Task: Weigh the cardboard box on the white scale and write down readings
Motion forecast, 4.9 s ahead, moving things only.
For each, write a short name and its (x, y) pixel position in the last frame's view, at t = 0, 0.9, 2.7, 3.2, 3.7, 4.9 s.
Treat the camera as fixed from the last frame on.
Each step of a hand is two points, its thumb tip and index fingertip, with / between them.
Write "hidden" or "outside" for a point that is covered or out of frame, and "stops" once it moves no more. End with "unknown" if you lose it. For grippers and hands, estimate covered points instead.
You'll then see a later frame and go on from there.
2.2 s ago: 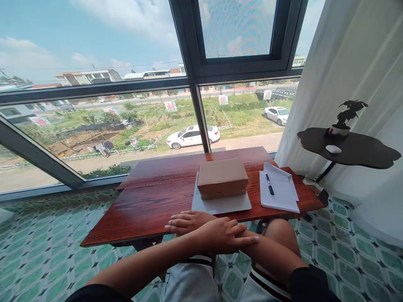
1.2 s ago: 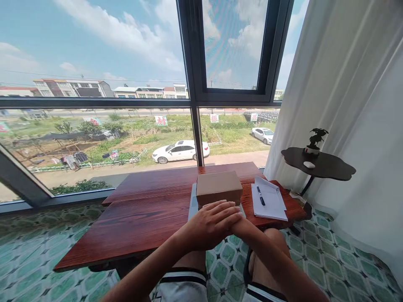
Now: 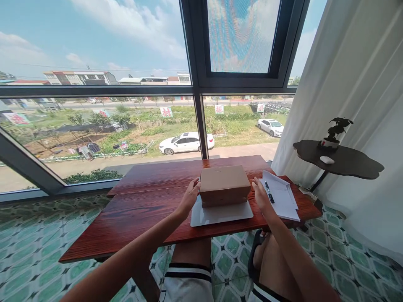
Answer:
brown cardboard box: (225, 185) (225, 185) (217, 155) (218, 159) (218, 161) (222, 160)
left hand: (200, 181)/(201, 178) (207, 184)/(203, 178) (203, 156)/(202, 153) (204, 160)/(205, 156) unknown
right hand: (253, 182)/(253, 177) (247, 183)/(246, 181) (233, 155)/(232, 155) (233, 159)/(232, 159) (233, 160)/(232, 159) (254, 155)/(252, 157)

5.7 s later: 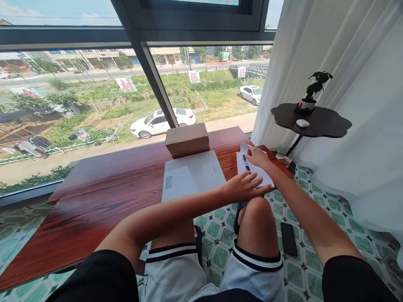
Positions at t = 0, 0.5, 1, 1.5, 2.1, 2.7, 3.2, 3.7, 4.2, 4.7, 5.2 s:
black pen: (246, 164) (248, 165) (249, 154) (255, 154) (252, 155) (252, 154) (253, 153) (252, 154) (252, 153) (257, 157) (247, 160)
left hand: (257, 189)/(268, 187) (259, 193)/(265, 188) (259, 193)/(264, 189) (260, 193)/(263, 189) (259, 192)/(261, 190) stops

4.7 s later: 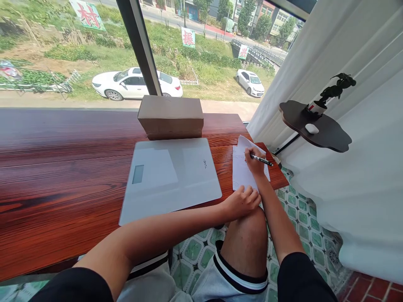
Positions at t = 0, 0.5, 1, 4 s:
brown cardboard box: (171, 117) (171, 117) (171, 117) (180, 122)
black pen: (261, 159) (244, 160) (238, 165) (244, 156)
left hand: (254, 198)/(254, 197) (253, 199)/(254, 196) (254, 202)/(256, 197) (142, 120)/(149, 128)
right hand: (246, 148)/(248, 155) (248, 150)/(241, 146) (243, 154)/(239, 154) (212, 119)/(210, 129)

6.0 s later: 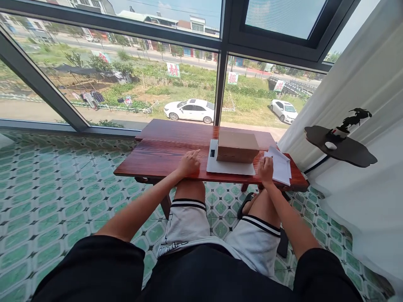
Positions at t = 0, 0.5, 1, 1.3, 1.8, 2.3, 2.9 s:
left hand: (199, 159)/(201, 150) (201, 163)/(200, 159) stops
right hand: (264, 158)/(261, 162) (254, 166)/(255, 171) (254, 166)/(256, 172) (258, 167)/(257, 174) stops

